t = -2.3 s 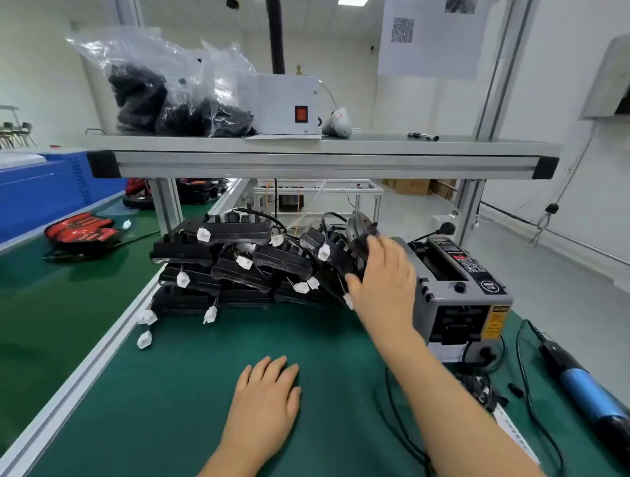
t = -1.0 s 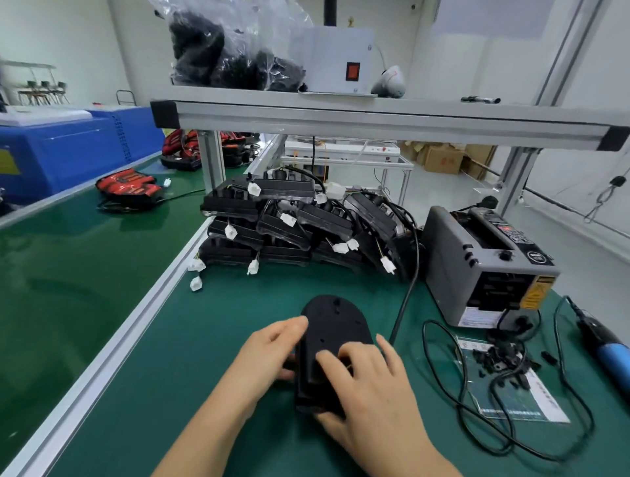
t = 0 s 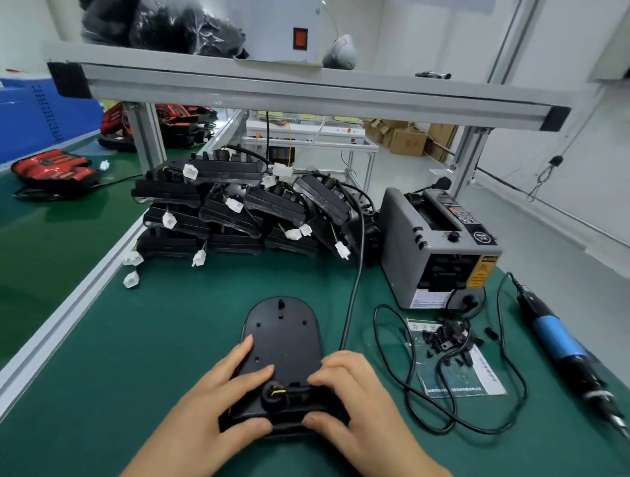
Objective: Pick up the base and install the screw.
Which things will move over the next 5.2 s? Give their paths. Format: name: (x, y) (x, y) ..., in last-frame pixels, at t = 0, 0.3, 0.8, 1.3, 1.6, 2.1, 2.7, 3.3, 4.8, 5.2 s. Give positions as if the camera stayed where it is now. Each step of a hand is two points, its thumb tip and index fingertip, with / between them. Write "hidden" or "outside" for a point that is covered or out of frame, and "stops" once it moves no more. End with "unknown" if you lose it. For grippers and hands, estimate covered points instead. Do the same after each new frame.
black plastic base with cable: (283, 362) (289, 366) (292, 368) (294, 369) (303, 374) (286, 342) (292, 366) (282, 364) (281, 372) (281, 366)
small black cable clip: hidden hidden hidden hidden (454, 339) (360, 364) (326, 396) (303, 388) (309, 399) (302, 390)
left hand: (278, 435)/(279, 364) (276, 447)/(276, 364) (274, 445)/(284, 377) (271, 446)/(281, 371) (299, 367)/(304, 346) (359, 369)/(362, 370) (292, 365)/(296, 368) (290, 397)/(296, 398) (301, 405)/(302, 413) (292, 393)/(295, 387)
right hand: (299, 412)/(309, 377) (304, 416)/(311, 375) (446, 339)/(436, 331) (474, 354)/(473, 355) (460, 347)/(453, 340) (354, 383)/(360, 368) (320, 406)/(329, 407) (301, 393)/(316, 399) (309, 402)/(312, 419) (304, 394)/(310, 402)

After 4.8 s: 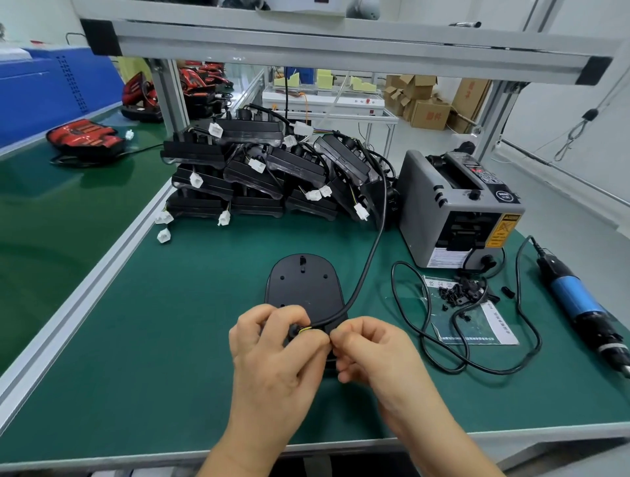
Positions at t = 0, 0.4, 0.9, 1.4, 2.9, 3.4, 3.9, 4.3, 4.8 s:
left hand: (322, 335)/(323, 342) (312, 330)/(316, 324) (310, 333)/(316, 331) (314, 333)/(321, 328) (327, 347)/(328, 334) (319, 342)/(323, 337) (330, 346)/(329, 346) (328, 346)/(325, 337) (324, 344)/(326, 335)
right hand: (329, 336)/(332, 346) (324, 330)/(329, 336) (316, 332)/(334, 334) (319, 338)/(336, 324) (330, 333)/(338, 344) (329, 341)/(337, 354) (330, 335)/(338, 353) (324, 333)/(324, 343) (328, 331)/(336, 345)

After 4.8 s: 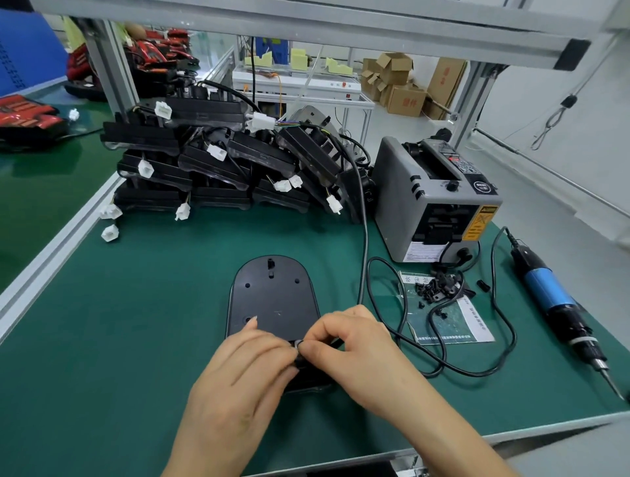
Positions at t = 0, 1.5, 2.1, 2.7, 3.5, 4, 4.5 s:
small black screw: hidden hidden hidden hidden (404, 302) (299, 345) (299, 343)
left hand: (291, 359)/(293, 348) (300, 358)/(300, 363) (301, 358)/(300, 367) (299, 358)/(297, 367) (301, 354)/(297, 368) (299, 359)/(299, 362) (298, 357)/(298, 361)
right hand: (295, 344)/(304, 362) (403, 291)/(401, 294) (418, 298)/(421, 300) (415, 303)/(412, 304) (406, 302)/(402, 303) (301, 356)/(297, 355) (299, 352)/(298, 353)

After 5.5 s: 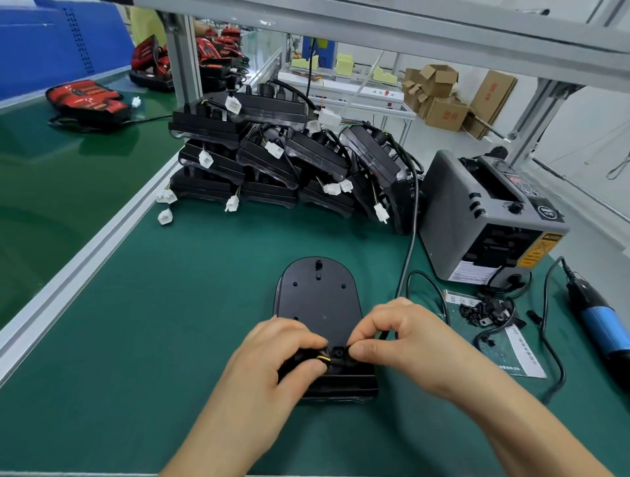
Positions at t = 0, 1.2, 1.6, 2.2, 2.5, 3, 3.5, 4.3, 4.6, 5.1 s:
blue and black electric screwdriver: (607, 330) (607, 330) (607, 330) (607, 330) (607, 330) (607, 330) (607, 330) (607, 330) (607, 330) (614, 345)
small black screw: (346, 349) (340, 347) (338, 347) (339, 349) (338, 350) hidden hidden (337, 346) (335, 344) (340, 350)
left hand: (326, 367)/(336, 350) (322, 365)/(331, 351) (322, 365)/(329, 354) (322, 365)/(330, 355) (321, 365)/(330, 355) (371, 381)/(342, 354) (350, 365)/(338, 357) (334, 358)/(329, 358) stops
right hand: (343, 353)/(349, 355) (337, 348)/(338, 345) (336, 348)/(336, 347) (337, 350)/(339, 349) (334, 350)/(339, 347) (331, 353)/(339, 345) (333, 350)/(340, 345) (328, 341)/(334, 343) (327, 337)/(332, 341) (579, 298)/(581, 300)

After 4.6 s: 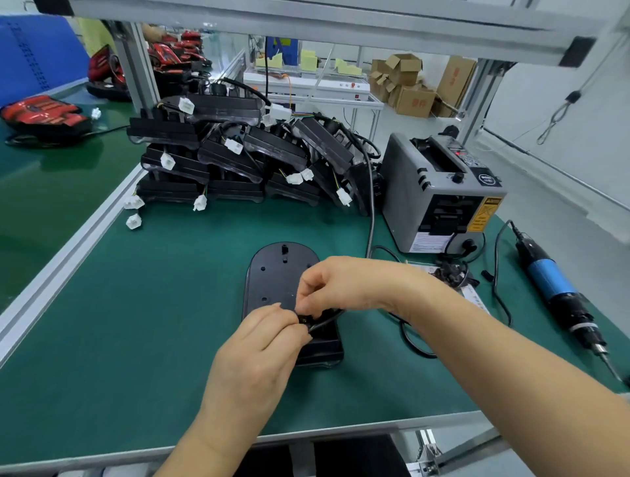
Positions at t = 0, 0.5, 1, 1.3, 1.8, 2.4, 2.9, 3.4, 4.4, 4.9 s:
blue and black electric screwdriver: (553, 282) (553, 290) (560, 287) (577, 230) (393, 165) (375, 178) (413, 174) (385, 181) (332, 178) (328, 180)
right hand: (292, 309)/(297, 312) (521, 252)/(523, 254) (533, 284)/(550, 292) (572, 199)/(556, 212) (386, 131)/(377, 147) (427, 124)/(360, 159) (479, 101)/(401, 147) (436, 116)/(367, 147) (375, 117)/(317, 157) (374, 105)/(308, 155)

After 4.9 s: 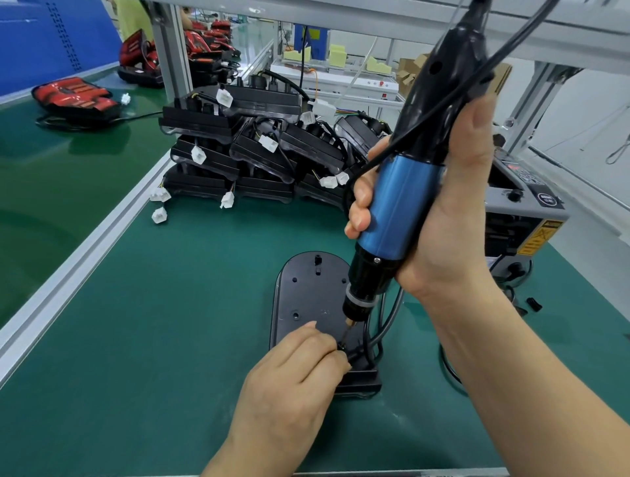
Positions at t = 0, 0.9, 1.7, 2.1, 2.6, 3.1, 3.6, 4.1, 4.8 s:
blue and black electric screwdriver: (404, 202) (383, 208) (508, 171) (616, 283) (556, 323) (551, 334) (558, 337) (549, 343) (549, 343)
left hand: (330, 352)/(333, 358) (329, 351)/(332, 357) (335, 359)/(335, 363) (342, 361)/(332, 365) (343, 357)/(333, 363) stops
right hand: (473, 116)/(374, 168) (428, 141)/(362, 179) (504, 105)/(472, 137) (581, 224)/(580, 249) (520, 281)/(559, 301) (533, 287)/(566, 303) (531, 293)/(559, 284) (542, 258)/(530, 250) (507, 232)/(513, 243)

